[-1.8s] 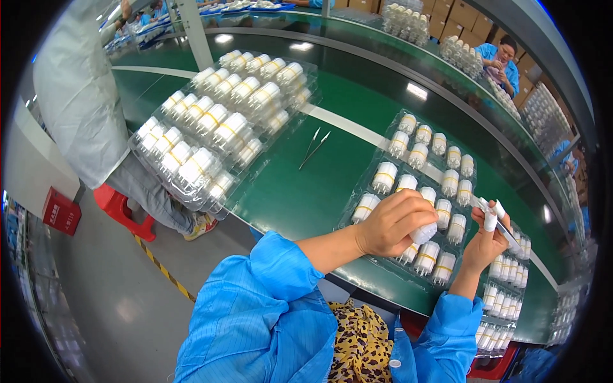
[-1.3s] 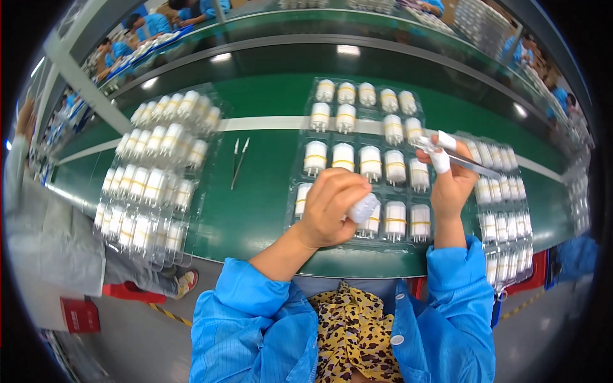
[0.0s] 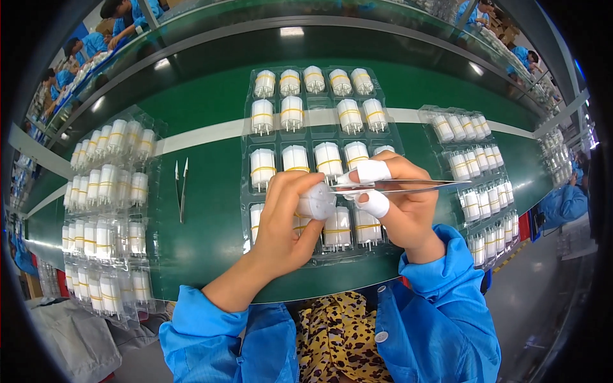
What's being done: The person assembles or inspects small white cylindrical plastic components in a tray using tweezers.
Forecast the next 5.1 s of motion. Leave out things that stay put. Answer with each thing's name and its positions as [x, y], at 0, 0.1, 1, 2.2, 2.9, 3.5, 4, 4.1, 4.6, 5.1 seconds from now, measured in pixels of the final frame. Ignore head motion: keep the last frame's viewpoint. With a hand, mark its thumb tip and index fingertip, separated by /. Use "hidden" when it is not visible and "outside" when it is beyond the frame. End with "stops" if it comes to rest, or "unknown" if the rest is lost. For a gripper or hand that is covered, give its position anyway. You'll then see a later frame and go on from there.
white cylindrical component with yellow band: [315, 202] [319, 208] [320, 214] [314, 216] [315, 220] [315, 219] stops
metal tweezers: [397, 186] [394, 188] [393, 199] [389, 200] [386, 202] [388, 210] [395, 199] [394, 202] stops
left hand: [314, 218]/[321, 178] [312, 220]/[325, 181] [315, 227]/[326, 187] [329, 225]/[314, 191] [321, 228]/[315, 196] [323, 224]/[317, 195] [319, 229]/[322, 188] [317, 227]/[323, 188] [313, 226]/[319, 192] [313, 226]/[317, 191]
right hand: [356, 200]/[356, 171] [352, 201]/[350, 175] [351, 210]/[352, 192] [349, 211]/[348, 189] [346, 215]/[343, 195] [341, 214]/[338, 198] [354, 213]/[353, 190] [351, 214]/[350, 191] [348, 214]/[346, 197] [347, 212]/[347, 195]

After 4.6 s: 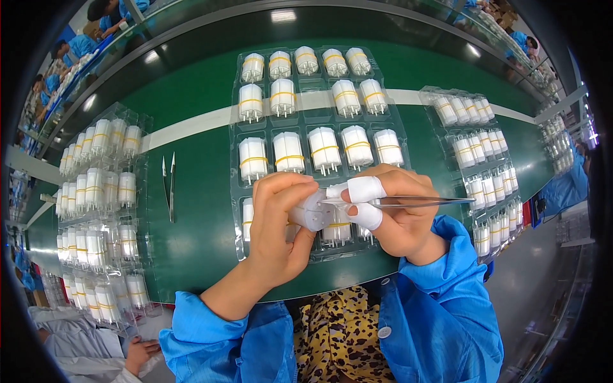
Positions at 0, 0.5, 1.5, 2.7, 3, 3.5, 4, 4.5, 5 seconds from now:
left hand: [309, 221]/[314, 186] [310, 221]/[312, 185] [317, 220]/[311, 182] [317, 220]/[303, 188] [314, 223]/[304, 189] [317, 221]/[300, 190] [315, 220]/[301, 195] [316, 225]/[305, 197] [313, 219]/[311, 193]

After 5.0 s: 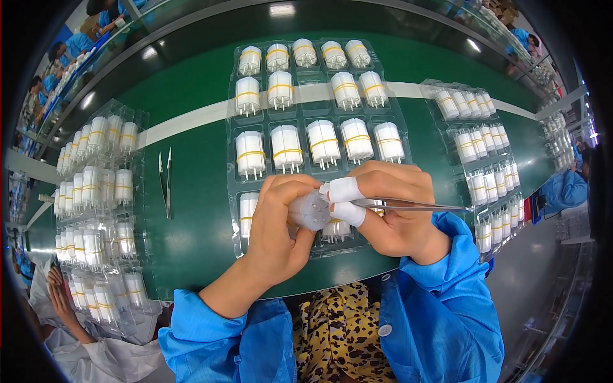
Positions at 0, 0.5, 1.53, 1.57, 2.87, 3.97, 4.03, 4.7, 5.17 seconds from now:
white cylindrical component with yellow band: [308, 212] [302, 206] [306, 203] [306, 202] [277, 86] [314, 86] stops
white cylindrical component with yellow band: [345, 89] [345, 89] [345, 89] [345, 89] [345, 89] [320, 157] [315, 170] [323, 195] [323, 199]
metal tweezers: [395, 205] [410, 155] [398, 165] [400, 164] [453, 113] [458, 114] [463, 121] [392, 188] [390, 186]
left hand: [312, 215]/[309, 188] [330, 233]/[303, 182] [334, 230]/[307, 178] [334, 230]/[307, 177] [281, 90]/[281, 64] [333, 179]/[326, 132] [328, 186]/[323, 141] [334, 219]/[337, 165] [334, 224]/[337, 170]
right hand: [337, 207]/[338, 192] [383, 164]/[374, 137] [360, 181]/[354, 152] [361, 180]/[355, 151] [431, 105]/[422, 91] [431, 103]/[426, 89] [430, 120]/[426, 99] [350, 204]/[346, 177] [349, 203]/[346, 179]

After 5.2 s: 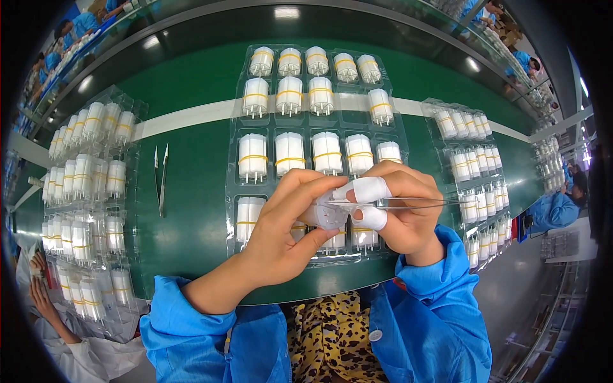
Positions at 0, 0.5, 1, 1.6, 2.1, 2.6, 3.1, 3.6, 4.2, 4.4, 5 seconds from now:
white cylindrical component with yellow band: [326, 210] [325, 209] [312, 203] [322, 200] [323, 200] [322, 201] [325, 215] stops
metal tweezers: [395, 203] [397, 199] [410, 196] [395, 209] [394, 207] [392, 216] [403, 208] [403, 211] [403, 210] [402, 205] [409, 197]
left hand: [333, 234]/[342, 182] [332, 233]/[339, 184] [327, 214]/[326, 174] [313, 217]/[334, 168] [310, 218]/[334, 168] [307, 217]/[333, 170] [324, 239]/[342, 186] [322, 238]/[342, 188] [321, 237]/[342, 189] [320, 237]/[339, 190] [318, 230]/[341, 187]
right hand: [353, 216]/[354, 193] [352, 208]/[353, 191] [360, 212]/[361, 188] [346, 216]/[346, 198] [347, 212]/[346, 195] [338, 217]/[338, 200] [356, 226]/[355, 202] [353, 224]/[351, 203] [354, 220]/[352, 203] [352, 215]/[349, 196] [371, 212]/[369, 185]

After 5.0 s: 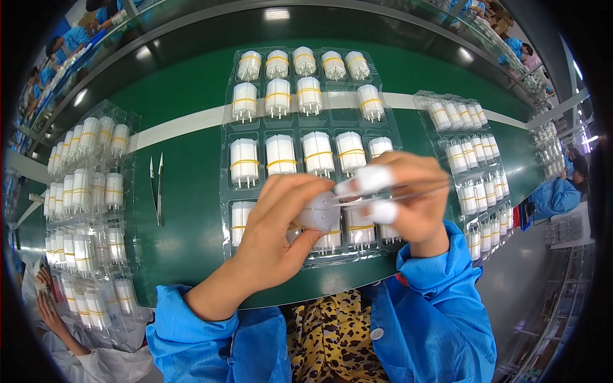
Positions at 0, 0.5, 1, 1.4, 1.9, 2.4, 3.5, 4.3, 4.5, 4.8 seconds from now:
white cylindrical component with yellow band: [317, 212] [314, 200] [312, 202] [313, 202] [317, 206] [318, 213] [309, 207] [310, 200] stops
metal tweezers: [399, 193] [390, 199] [388, 199] [387, 199] [396, 196] [397, 203] [409, 193] [388, 200] stops
left hand: [312, 230]/[332, 186] [315, 221]/[321, 169] [308, 221]/[321, 172] [307, 223]/[321, 174] [309, 227]/[326, 175] [319, 239]/[329, 185] [309, 218]/[315, 178] [298, 219]/[316, 171] stops
right hand: [362, 211]/[358, 183] [344, 213]/[343, 185] [343, 211]/[341, 193] [342, 210]/[341, 195] [347, 214]/[344, 193] [350, 218]/[346, 195] [367, 207]/[365, 179] [343, 210]/[339, 191] [344, 213]/[338, 195] [337, 212]/[334, 195]

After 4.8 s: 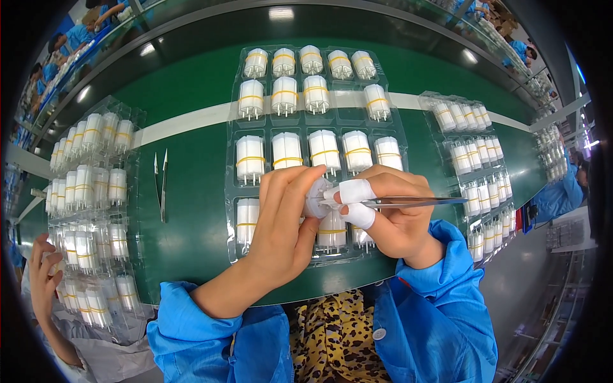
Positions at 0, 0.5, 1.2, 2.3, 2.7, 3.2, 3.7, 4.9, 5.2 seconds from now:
metal tweezers: [393, 202] [399, 201] [400, 196] [396, 197] [395, 197] [397, 197] [395, 203] [399, 191] [399, 197]
left hand: [304, 217]/[326, 169] [318, 228]/[331, 176] [320, 229]/[332, 179] [312, 218]/[326, 170] [307, 219]/[326, 169] [307, 217]/[327, 169] [307, 217]/[329, 172] [324, 229]/[331, 178] [322, 226]/[333, 179]
right hand: [345, 211]/[342, 194] [356, 215]/[352, 189] [354, 208]/[350, 189] [352, 210]/[350, 190] [352, 209]/[348, 190] [353, 209]/[349, 190] [345, 212]/[341, 192] [354, 205]/[351, 186] [352, 207]/[349, 189]

